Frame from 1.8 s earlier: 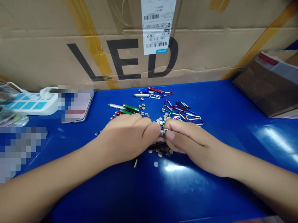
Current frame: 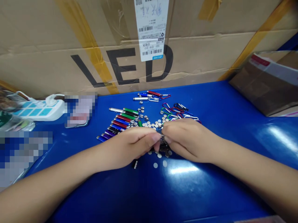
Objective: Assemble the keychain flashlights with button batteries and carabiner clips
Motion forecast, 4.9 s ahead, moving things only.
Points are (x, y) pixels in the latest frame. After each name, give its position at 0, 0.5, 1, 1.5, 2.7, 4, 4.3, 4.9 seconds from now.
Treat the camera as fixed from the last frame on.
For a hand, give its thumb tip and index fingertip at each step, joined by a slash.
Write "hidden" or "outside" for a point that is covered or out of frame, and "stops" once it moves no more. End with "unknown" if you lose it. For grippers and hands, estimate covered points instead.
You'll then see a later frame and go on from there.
blue-purple keychain flashlight: (159, 137) (157, 132) (158, 133) (154, 131) (145, 116) (145, 117) (145, 118) (142, 117)
left hand: (162, 132)/(155, 151) (162, 134)/(149, 137) (160, 128)/(154, 147) (159, 133)/(154, 140) (148, 119)/(150, 117) stops
right hand: (168, 136)/(173, 144) (162, 131)/(171, 142) (163, 133)/(166, 143) (165, 132)/(172, 138) (181, 104)/(183, 106) (164, 108)/(164, 110) (166, 109)/(162, 111) (164, 109)/(165, 112)

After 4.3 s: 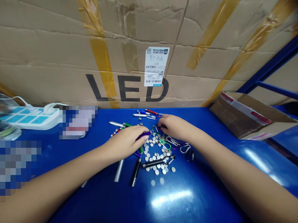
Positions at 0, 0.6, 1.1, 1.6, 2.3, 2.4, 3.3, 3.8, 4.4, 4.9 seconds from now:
blue-purple keychain flashlight: (145, 134) (143, 133) (142, 131) (139, 128) (140, 132) (141, 133) (142, 133) (141, 129) (142, 130) (140, 127)
purple carabiner clip: hidden hidden hidden (158, 126) (149, 136) (150, 137) (150, 135) (151, 133) (152, 137) (151, 133)
left hand: (148, 136)/(150, 134) (147, 135)/(149, 133) (147, 133)/(148, 131) (145, 130)/(146, 126) (145, 132)/(144, 136) (145, 133)/(144, 136) (149, 134)/(142, 141) (149, 132)/(147, 138) (150, 132)/(144, 141) (147, 129)/(141, 137)
right hand: (163, 127)/(159, 128) (161, 127)/(161, 129) (161, 127)/(161, 127) (157, 127)/(157, 129) (151, 135)/(156, 144) (151, 138)/(159, 146) (149, 140)/(155, 135) (151, 138)/(152, 134) (150, 141)/(154, 141) (151, 136)/(154, 137)

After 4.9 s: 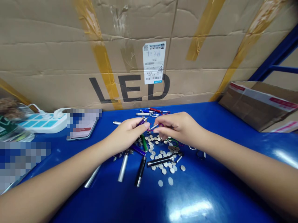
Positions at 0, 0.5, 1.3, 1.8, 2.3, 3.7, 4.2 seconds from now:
blue-purple keychain flashlight: (142, 122) (144, 126) (145, 125) (148, 128) (143, 124) (149, 131) (146, 124)
purple carabiner clip: (154, 128) (153, 126) (153, 126) (154, 123) (153, 120) (156, 122) (154, 119)
left hand: (149, 123)/(144, 133) (148, 128)/(146, 132) (146, 127)/(147, 127) (152, 131)/(149, 138) (150, 124)/(150, 130) (153, 130)/(147, 140) (151, 124)/(150, 132)
right hand: (154, 130)/(157, 132) (152, 126)/(154, 128) (154, 123)/(154, 127) (156, 121)/(157, 125) (155, 119)/(159, 128) (159, 124)/(162, 123) (157, 125)/(162, 123)

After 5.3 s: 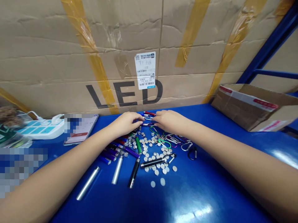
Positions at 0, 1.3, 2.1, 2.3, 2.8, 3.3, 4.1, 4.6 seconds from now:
red keychain flashlight: hidden (123, 137) (148, 134) (148, 137) (148, 136) (147, 141) stops
left hand: (142, 122)/(144, 122) (122, 140)/(123, 140) (151, 138)/(150, 134) (151, 141)/(151, 137) (151, 140)/(150, 136) (147, 143)/(150, 139) stops
right hand: (156, 124)/(156, 124) (156, 143)/(155, 143) (156, 129)/(154, 129) (153, 133)/(151, 133) (154, 138)/(153, 139) (161, 146)/(158, 148) (160, 149)/(158, 151) (152, 135)/(153, 135)

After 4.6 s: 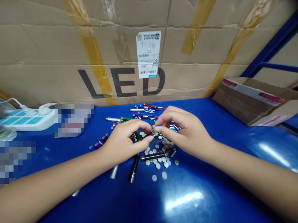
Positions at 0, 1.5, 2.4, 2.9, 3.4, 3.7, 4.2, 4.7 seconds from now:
red keychain flashlight: (148, 134) (149, 131) (148, 137) (149, 137) (142, 128) (143, 128) (144, 130) (144, 132)
left hand: (150, 135)/(150, 133) (150, 134)/(151, 130) (152, 139)/(154, 137) (151, 140)/(154, 136) (145, 128)/(146, 125) (146, 128)/(146, 126) (147, 131)/(147, 128) (148, 133)/(149, 130)
right hand: (156, 128)/(157, 128) (161, 143)/(158, 146) (155, 136)/(159, 139) (155, 137)/(160, 135) (164, 134)/(164, 136) (161, 138)/(162, 138) (162, 139)/(160, 139) (158, 130)/(156, 130)

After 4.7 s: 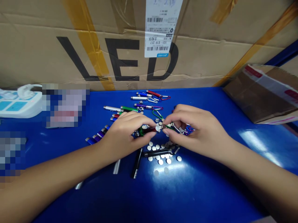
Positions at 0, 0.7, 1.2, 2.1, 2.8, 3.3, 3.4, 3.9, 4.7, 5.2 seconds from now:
red keychain flashlight: (149, 129) (148, 128) (148, 125) (148, 126) (155, 132) (151, 131) (151, 133) (150, 132) (150, 147) (145, 137)
silver flashlight end cap: hidden hidden hidden (160, 125) (160, 132) (162, 131) (160, 132) (160, 131) (156, 134) (153, 137)
left hand: (153, 131)/(154, 127) (152, 129)/(154, 126) (150, 126)/(152, 123) (151, 128)/(155, 125) (149, 139)/(158, 142) (155, 132)/(159, 131) (153, 135)/(158, 135) (154, 133)/(157, 131) (149, 127)/(156, 129) (144, 115)/(148, 120)
right hand: (165, 130)/(162, 128) (165, 126)/(161, 124) (160, 121)/(158, 119) (164, 127)/(162, 127) (162, 136)/(162, 139) (163, 134)/(167, 141) (162, 133)/(167, 145) (163, 133)/(169, 140) (153, 136)/(163, 152) (156, 135)/(164, 150)

